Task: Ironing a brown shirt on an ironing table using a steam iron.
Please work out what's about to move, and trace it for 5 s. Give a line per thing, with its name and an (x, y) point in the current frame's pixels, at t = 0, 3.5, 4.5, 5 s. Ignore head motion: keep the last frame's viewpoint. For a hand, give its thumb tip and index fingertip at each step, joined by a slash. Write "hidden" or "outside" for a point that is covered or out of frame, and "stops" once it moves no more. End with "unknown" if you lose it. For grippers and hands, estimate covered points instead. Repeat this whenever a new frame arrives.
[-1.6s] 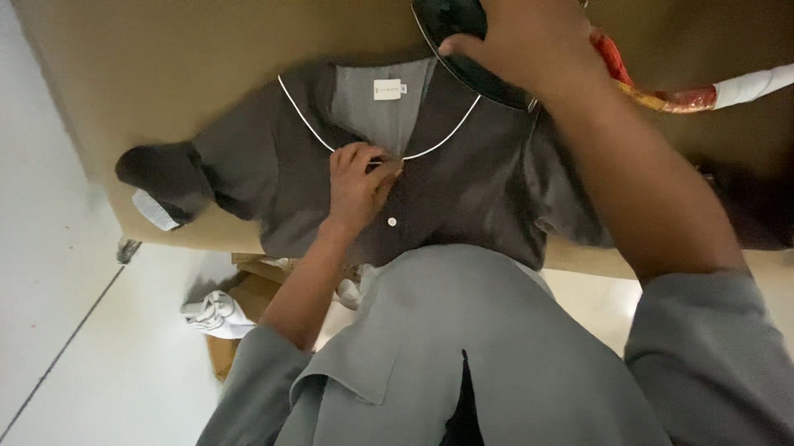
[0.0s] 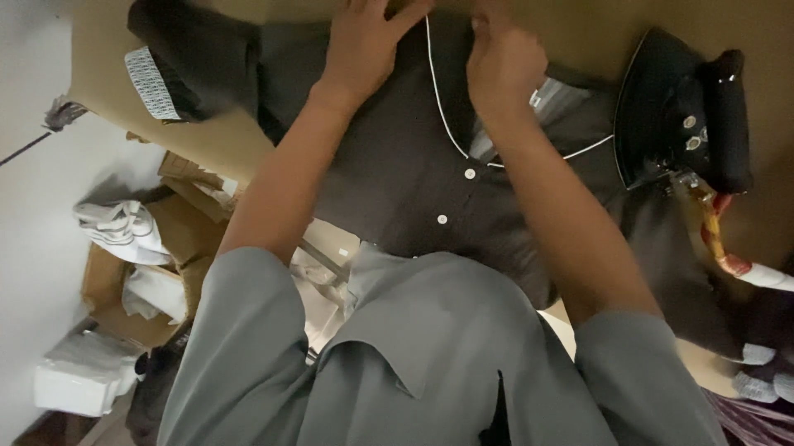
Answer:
black steam iron with hose: (676, 118) (390, 20) (499, 85) (569, 151)
left hand: (405, 10)/outside outside (402, 118)/(410, 115) (482, 199)/(489, 190)
right hand: (483, 23)/(477, 16) outside (480, 77)/(527, 75) unknown

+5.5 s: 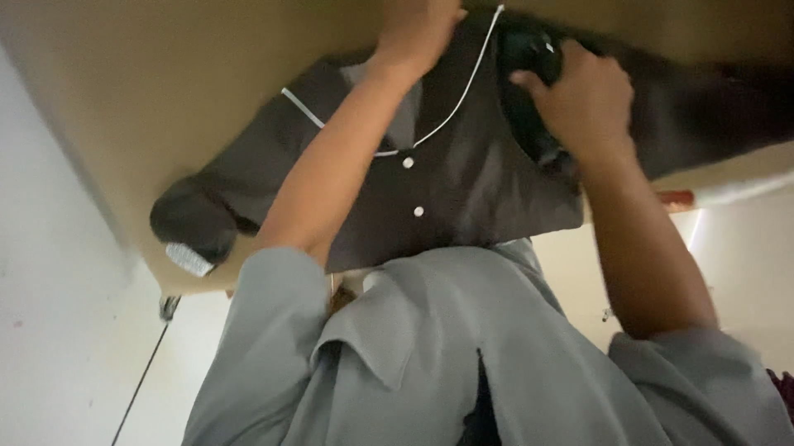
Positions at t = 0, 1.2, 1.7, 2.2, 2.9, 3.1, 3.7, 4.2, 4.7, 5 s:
brown shirt with white lace pockets: hidden (430, 204) (431, 211) (432, 200) (377, 58) (349, 9) (385, 12) (390, 83) (390, 87) (383, 65)
black steam iron with hose: (540, 93) (431, 59) (407, 32) outside outside outside outside hidden hidden hidden
right hand: (515, 79)/(556, 63) (416, 76)/(451, 41) (407, 68)/(442, 29) (715, 21)/outside unknown

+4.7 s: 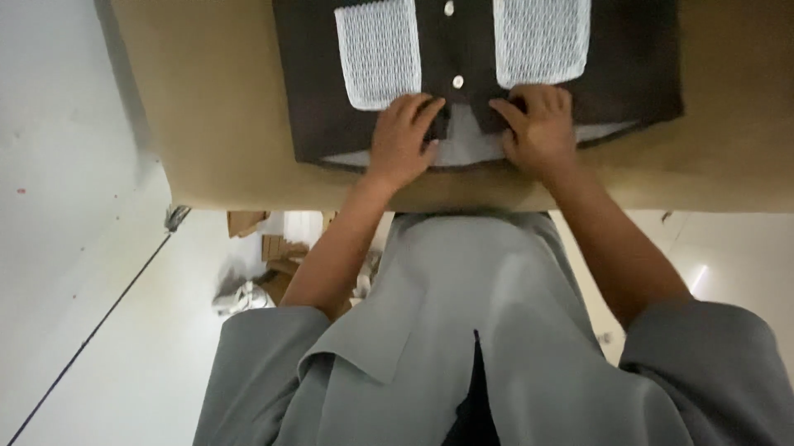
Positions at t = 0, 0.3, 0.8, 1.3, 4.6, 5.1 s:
brown shirt with white lace pockets: (459, 37) (459, 11) outside outside outside outside
left hand: (429, 139)/(435, 107) (443, 97)/(448, 80) (449, 24)/(451, 18) (452, 12)/outside (469, 143)/(469, 120) (459, 152)/(463, 129)
right hand: (515, 121)/(502, 107) (506, 114)/(483, 103) (497, 119)/(479, 109) (505, 121)/(477, 110) unknown

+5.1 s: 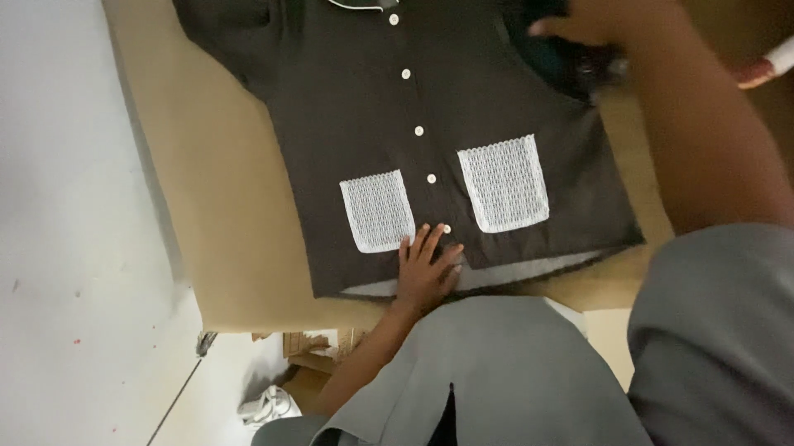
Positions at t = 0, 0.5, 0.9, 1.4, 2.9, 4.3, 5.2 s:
brown shirt with white lace pockets: (413, 99) (418, 102) (416, 119) (432, 120) (450, 203) stops
black steam iron with hose: hidden hidden (484, 161) hidden (508, 239) (375, 291) (548, 286)
left hand: (459, 265)/(459, 246) (474, 258)/(478, 252) (485, 275)/(481, 268) (486, 266)/(489, 253) (334, 279)/(318, 273) (305, 287)/(296, 283) (421, 297)/(418, 295)

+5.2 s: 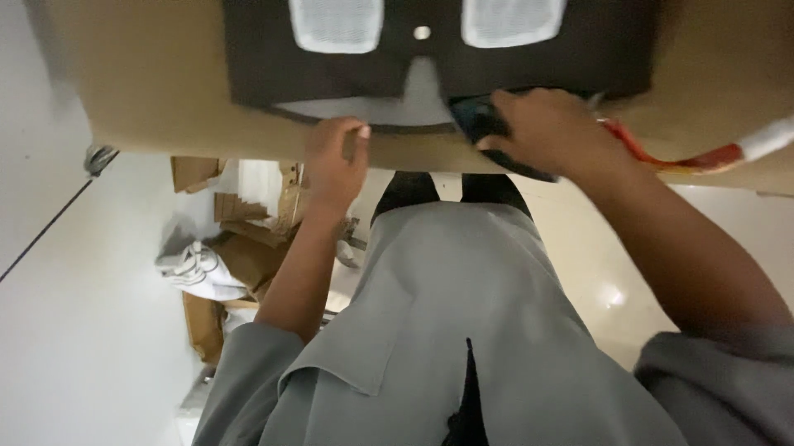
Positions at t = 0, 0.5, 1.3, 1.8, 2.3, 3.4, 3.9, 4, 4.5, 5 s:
brown shirt with white lace pockets: (428, 25) (428, 25) (428, 25) (428, 25) outside outside outside outside outside outside
black steam iron with hose: (515, 130) (735, 129) (631, 66) (558, 54) (433, 2) outside outside outside (255, 1) (264, 71)
left hand: (364, 127)/(360, 125) (518, 180)/(537, 133) (478, 140)/(452, 93) (415, 116)/(389, 73) (236, 79)/(229, 77) (220, 99)/(216, 101) (242, 92)/(244, 100) (244, 97)/(248, 101) (230, 98)/(233, 110) (85, 66)/(104, 62)
right hand: (487, 142)/(500, 109) (730, 120)/(760, 97) (607, 66)/(643, 36) (537, 50)/(574, 25) (402, 0)/outside outside unknown

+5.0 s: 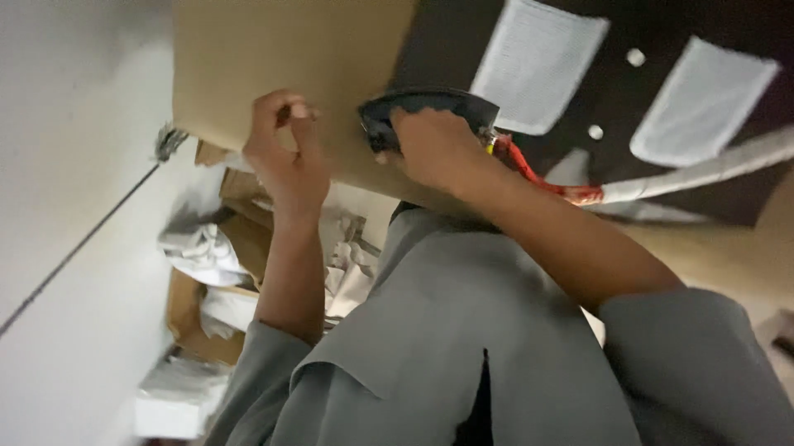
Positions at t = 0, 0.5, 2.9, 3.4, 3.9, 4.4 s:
brown shirt with white lace pockets: (645, 43) (645, 43) (645, 43) (645, 43) (645, 43) outside
black steam iron with hose: (428, 124) (536, 164) hidden hidden outside outside
left hand: (290, 104)/(301, 98) (347, 157)/(349, 141) outside outside outside (377, 113)/(373, 134)
right hand: (383, 158)/(399, 119) (479, 183)/(490, 144) unknown

